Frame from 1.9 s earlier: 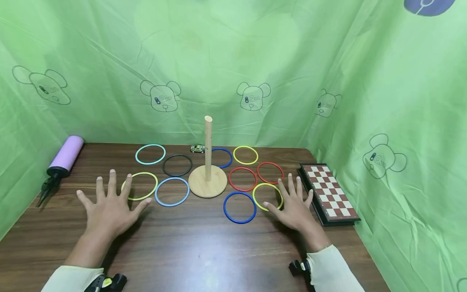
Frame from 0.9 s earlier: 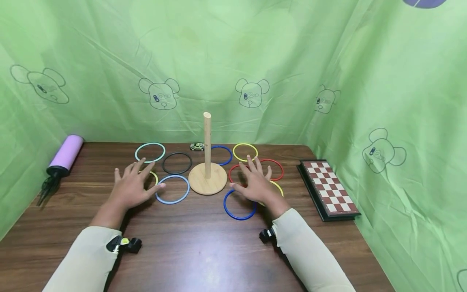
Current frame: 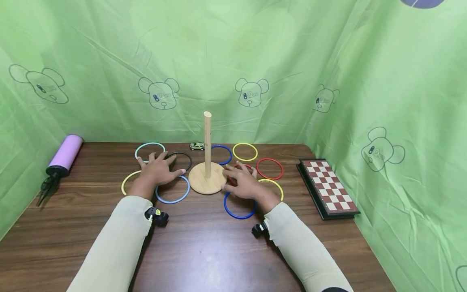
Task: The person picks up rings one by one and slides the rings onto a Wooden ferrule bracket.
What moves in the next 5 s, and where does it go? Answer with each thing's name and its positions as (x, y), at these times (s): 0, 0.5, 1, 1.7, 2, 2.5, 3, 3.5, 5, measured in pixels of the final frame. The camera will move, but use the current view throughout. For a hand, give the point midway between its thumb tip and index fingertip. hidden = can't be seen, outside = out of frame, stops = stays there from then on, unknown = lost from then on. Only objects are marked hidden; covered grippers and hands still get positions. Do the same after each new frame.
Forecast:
black plastic ring: (178, 163) (178, 163) (178, 164) (178, 156) (179, 152) (177, 138) (177, 117) (192, 118) (204, 170)
left hand: (176, 162) (179, 162) (179, 163) (179, 157) (180, 153) (178, 139) (178, 118) (194, 118) (202, 170)

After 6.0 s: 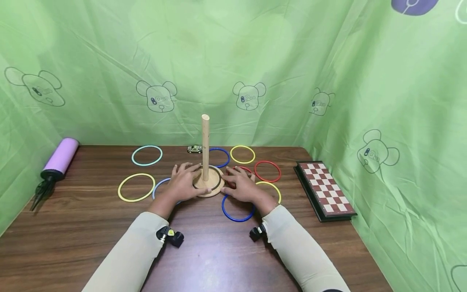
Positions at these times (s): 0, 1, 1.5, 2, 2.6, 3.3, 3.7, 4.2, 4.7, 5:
light blue plastic ring: (169, 191) (169, 191) (169, 191) (169, 191) (170, 192) (170, 191) (170, 187) (171, 172) (169, 157) (171, 145)
left hand: (204, 180) (193, 179) (181, 184) (170, 195) (169, 196) (169, 195) (168, 191) (169, 177) (168, 161) (170, 151)

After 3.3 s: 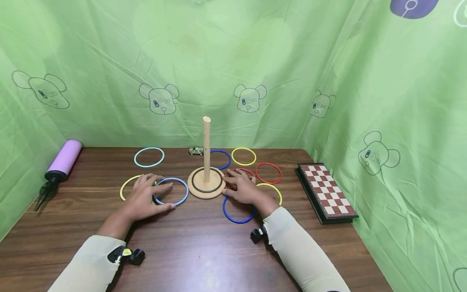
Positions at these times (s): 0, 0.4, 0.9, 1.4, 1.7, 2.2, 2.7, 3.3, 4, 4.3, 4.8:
light blue plastic ring: (171, 192) (172, 188) (173, 173) (171, 158) (172, 147) (175, 132) (184, 121) (196, 131) (204, 164) (206, 172) (207, 178)
left hand: (170, 196) (170, 192) (170, 178) (170, 163) (172, 152) (174, 135) (183, 123) (194, 134) (200, 168) (203, 177) (204, 182)

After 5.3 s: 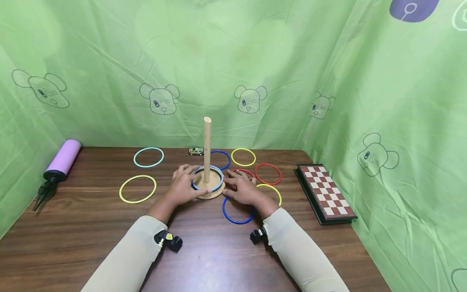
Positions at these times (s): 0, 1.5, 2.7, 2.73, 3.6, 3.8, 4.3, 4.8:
left hand: (204, 182) (205, 183) (183, 185) (182, 184) (149, 187) (145, 186) (150, 169) (150, 158)

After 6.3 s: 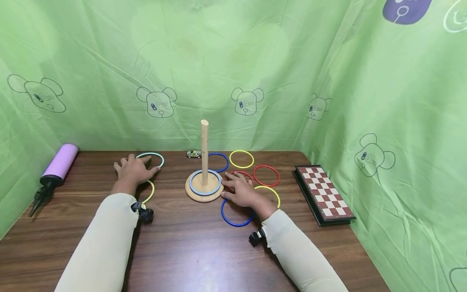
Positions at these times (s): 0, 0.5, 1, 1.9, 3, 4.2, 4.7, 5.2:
mint green plastic ring: (149, 162) (156, 161) (163, 163) (170, 156) (175, 128) (195, 147) (202, 165) (207, 178)
left hand: (151, 162) (158, 161) (163, 165) (171, 158) (175, 132) (194, 149) (200, 168) (204, 180)

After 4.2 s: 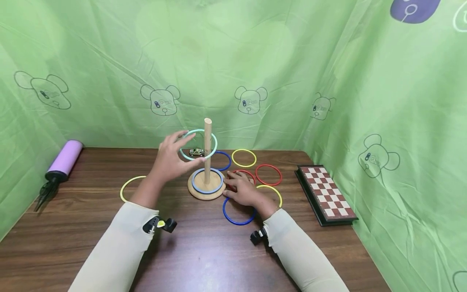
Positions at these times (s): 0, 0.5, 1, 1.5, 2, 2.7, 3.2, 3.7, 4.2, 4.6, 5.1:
mint green plastic ring: (198, 145) (205, 164) (209, 176) stops
left hand: (197, 148) (203, 166) (207, 178) (207, 180) unknown

